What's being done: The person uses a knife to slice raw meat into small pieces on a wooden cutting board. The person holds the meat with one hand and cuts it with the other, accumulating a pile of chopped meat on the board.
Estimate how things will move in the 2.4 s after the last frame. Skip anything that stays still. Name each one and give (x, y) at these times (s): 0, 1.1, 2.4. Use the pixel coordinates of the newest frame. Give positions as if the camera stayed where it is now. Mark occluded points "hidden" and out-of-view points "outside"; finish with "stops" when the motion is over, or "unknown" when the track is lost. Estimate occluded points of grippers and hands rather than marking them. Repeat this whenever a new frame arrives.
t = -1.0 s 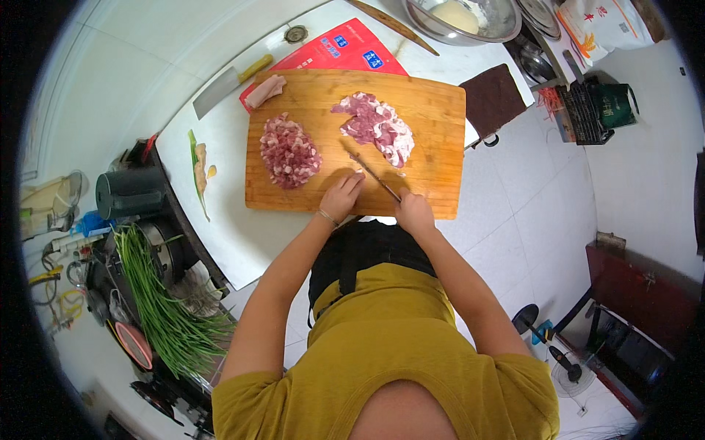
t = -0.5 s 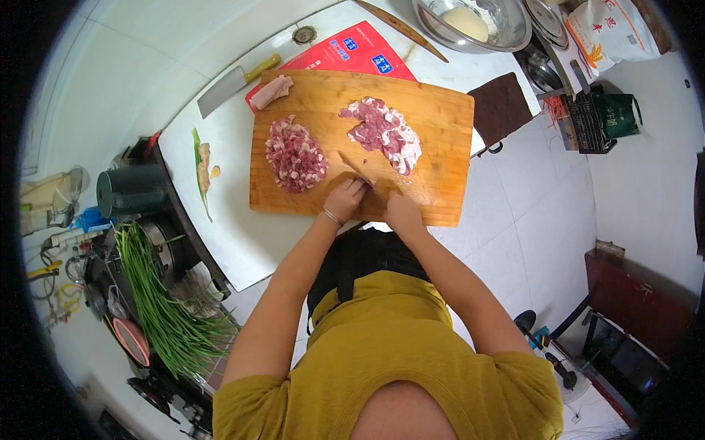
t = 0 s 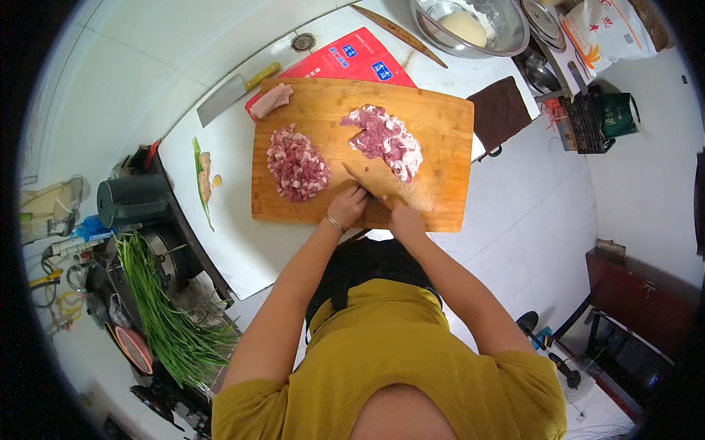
dark-bladed kitchen knife: (367, 187) (373, 197) (371, 200)

